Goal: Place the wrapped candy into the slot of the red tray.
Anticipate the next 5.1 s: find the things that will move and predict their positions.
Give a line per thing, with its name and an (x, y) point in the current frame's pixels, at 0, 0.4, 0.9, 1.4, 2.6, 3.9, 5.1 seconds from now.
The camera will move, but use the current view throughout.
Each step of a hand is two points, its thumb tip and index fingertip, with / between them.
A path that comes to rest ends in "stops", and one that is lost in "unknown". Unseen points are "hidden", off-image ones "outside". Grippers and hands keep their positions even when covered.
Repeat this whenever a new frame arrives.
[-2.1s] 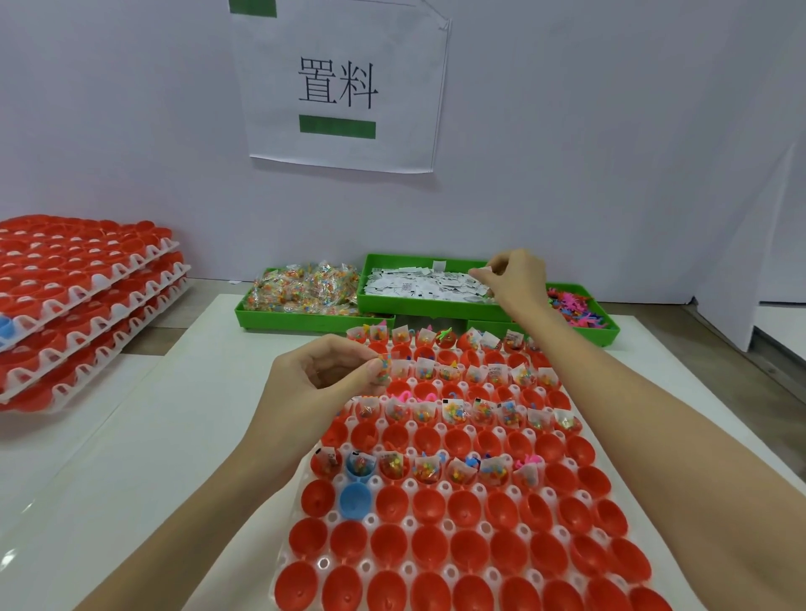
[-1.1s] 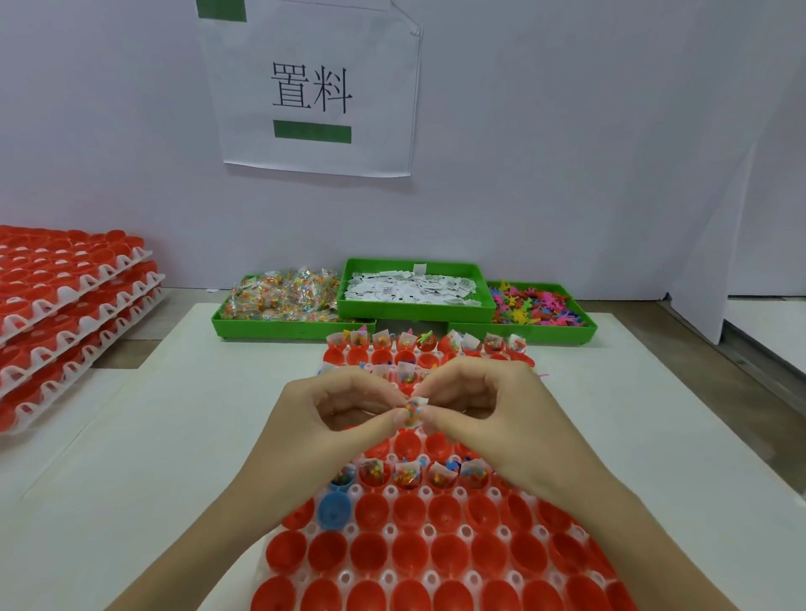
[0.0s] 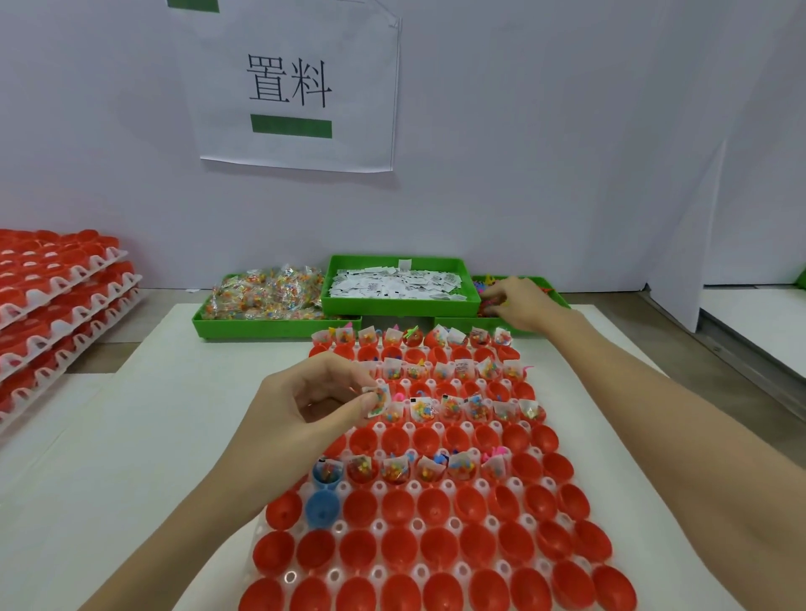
wrapped candy in clear packet: (379, 402) (380, 406) (377, 398) (394, 407) hidden (525, 465) (525, 465)
left hand: (377, 398)/(376, 389) (378, 403)/(378, 392) (375, 397)/(374, 386) (385, 405)/(384, 388) (526, 457)/(528, 448) (269, 283)/(270, 269) (284, 375)/(279, 390)
right hand: (483, 314)/(476, 301) (494, 310)/(492, 310) (511, 293)/(507, 287) (477, 384)/(472, 371) (539, 467)/(535, 457) (539, 361)/(524, 373) (497, 343)/(481, 345)

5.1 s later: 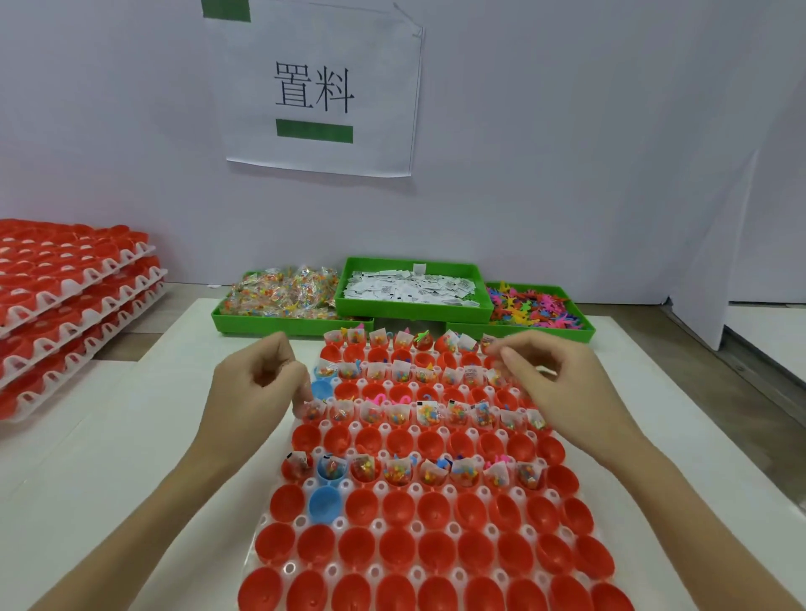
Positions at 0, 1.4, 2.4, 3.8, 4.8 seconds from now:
wrapped candy in clear packet: hidden (359, 375) (348, 376) (348, 377) (342, 420)
small white paper slip: hidden (423, 311) (348, 372) (348, 373) (345, 416)
left hand: (294, 372)/(289, 386) (354, 378)/(352, 363) (354, 387)/(351, 363) (352, 388)/(350, 366) (342, 433)/(333, 405)
right hand: (505, 351)/(489, 352) (429, 318)/(430, 309) (519, 308)/(513, 307) (503, 278)/(500, 279) (352, 434)/(349, 407)

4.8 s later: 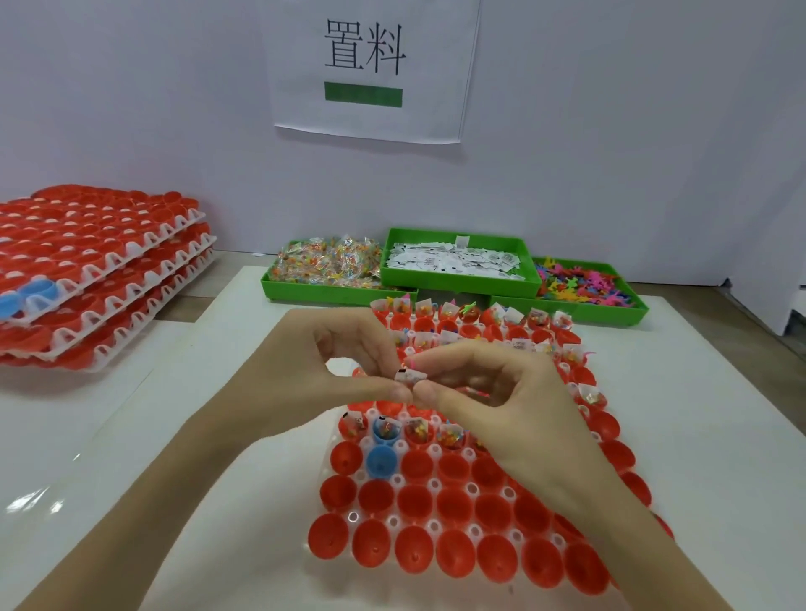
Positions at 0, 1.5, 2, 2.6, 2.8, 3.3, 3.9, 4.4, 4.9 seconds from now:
wrapped candy in clear packet: (408, 379) (336, 497) stops
wrapped candy in clear packet: hidden hidden hidden hidden hidden (329, 265) (380, 288) (375, 304) (373, 313)
left hand: (407, 391)/(398, 365) (334, 498)/(348, 492) (341, 491)/(340, 488) (317, 280)/(320, 278) (322, 268)/(327, 254) (323, 274)/(325, 260) (377, 293)/(379, 279) (357, 301)/(375, 300) (356, 308)/(375, 307)
right hand: (419, 393)/(415, 367) (336, 487)/(335, 483) (334, 486)/(325, 482) (468, 334)/(447, 362) (498, 321)/(472, 350) (525, 309)/(497, 333) (552, 303)/(524, 322) (532, 263)/(498, 247) (511, 273)/(522, 271)

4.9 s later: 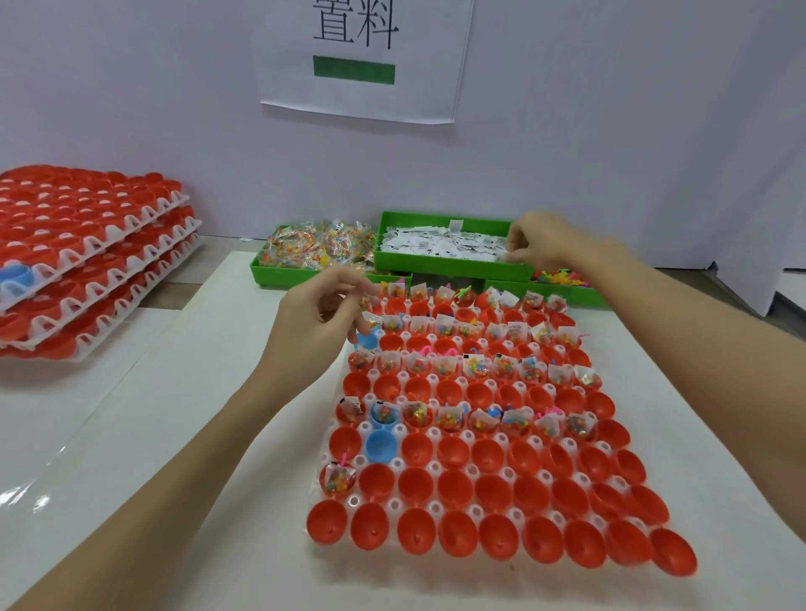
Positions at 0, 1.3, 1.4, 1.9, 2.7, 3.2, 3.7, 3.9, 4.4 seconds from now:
wrapped candy in clear packet: (369, 297) (426, 314) (430, 314) (428, 331) (419, 331) (413, 326) (442, 341) (436, 339) (411, 403)
small white paper slip: hidden (435, 299) (439, 301) (436, 331) (425, 329) (418, 325) (446, 337) (439, 335) (412, 401)
small pink plastic toy: hidden hidden hidden hidden hidden (587, 244) (447, 322) (452, 328) (426, 356)
left hand: (352, 292)/(371, 291) (420, 316)/(417, 306) (424, 317)/(421, 308) (433, 323)/(432, 303) (427, 319)/(421, 308) (422, 318)/(416, 305) (450, 335)/(451, 294) (450, 338)/(449, 316) (419, 411)/(418, 389)
right hand: (505, 256)/(516, 255) (444, 314)/(434, 308) (448, 314)/(437, 309) (486, 297)/(468, 301) (586, 282)/(585, 280) (597, 251)/(599, 251) (465, 334)/(464, 336) (466, 343)/(464, 341) (427, 394)/(422, 365)

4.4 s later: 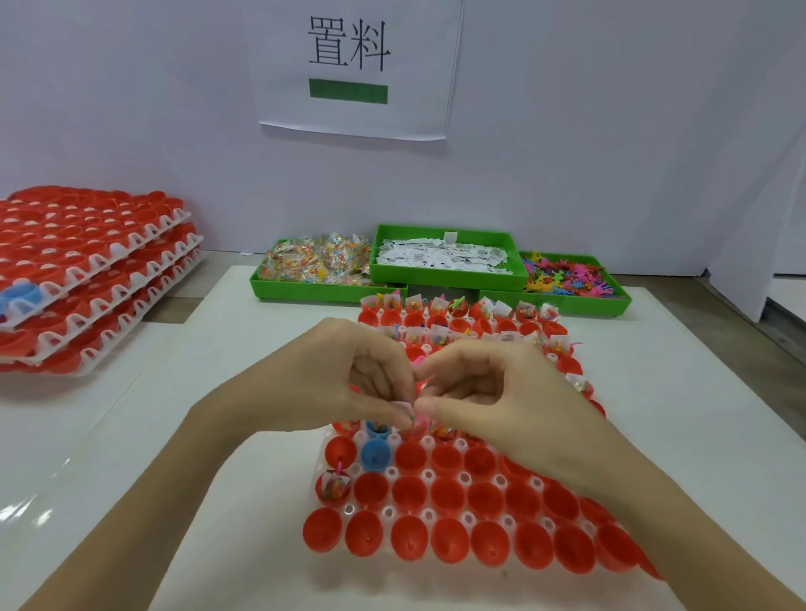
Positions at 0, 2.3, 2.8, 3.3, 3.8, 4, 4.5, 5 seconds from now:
wrapped candy in clear packet: (404, 412) (374, 486) stops
small pink plastic toy: (419, 367) hidden (380, 480) stops
wrapped candy in clear packet: hidden hidden hidden hidden (323, 266) (319, 269) (332, 247) (307, 255)
left hand: (411, 420)/(409, 399) (388, 475)/(386, 460) (401, 426)/(402, 417) (324, 269)/(329, 262) (318, 271)/(312, 272) (309, 272)/(301, 269) (329, 243)/(325, 246) (315, 255)/(295, 229)
right hand: (417, 403)/(413, 375) (389, 466)/(382, 458) (517, 285)/(508, 285) (558, 277)/(549, 277) (548, 264)/(536, 264) (543, 264)/(532, 265) stops

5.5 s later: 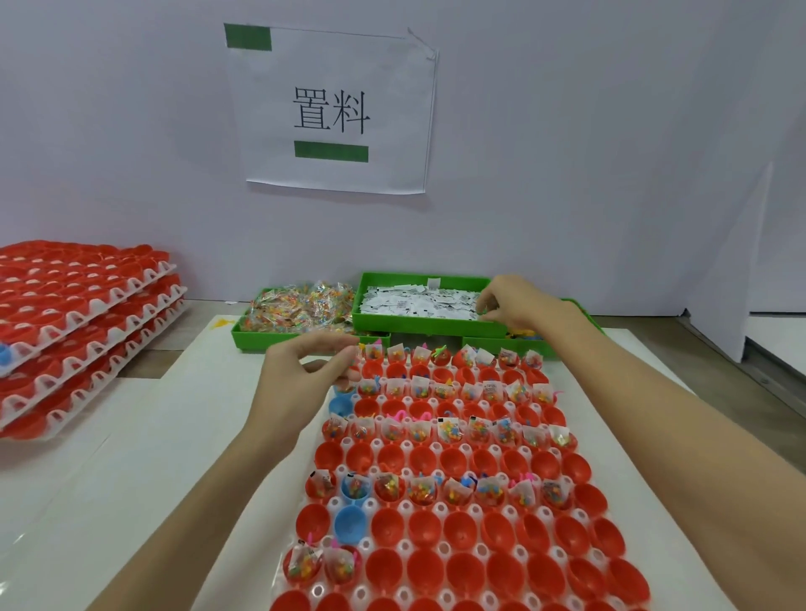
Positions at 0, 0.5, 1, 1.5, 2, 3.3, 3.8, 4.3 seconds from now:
wrapped candy in clear packet: (356, 346) (373, 356) (374, 357) (399, 363) (414, 370) (413, 379) stops
small white paper slip: hidden hidden (480, 308) (473, 328) (478, 295) (415, 377) stops
left hand: (351, 350)/(357, 341) (365, 358)/(369, 349) (367, 362)/(373, 351) (398, 369)/(396, 329) (405, 377)/(412, 363) (403, 379)/(408, 368) (406, 385)/(408, 381) (405, 383)/(408, 377)
right hand: (482, 316)/(479, 312) (482, 317)/(483, 314) (473, 308)/(484, 311) (468, 309)/(478, 325) (473, 276)/(485, 290) (495, 311)/(487, 316) (542, 333)/(542, 333) (545, 329)/(550, 316)

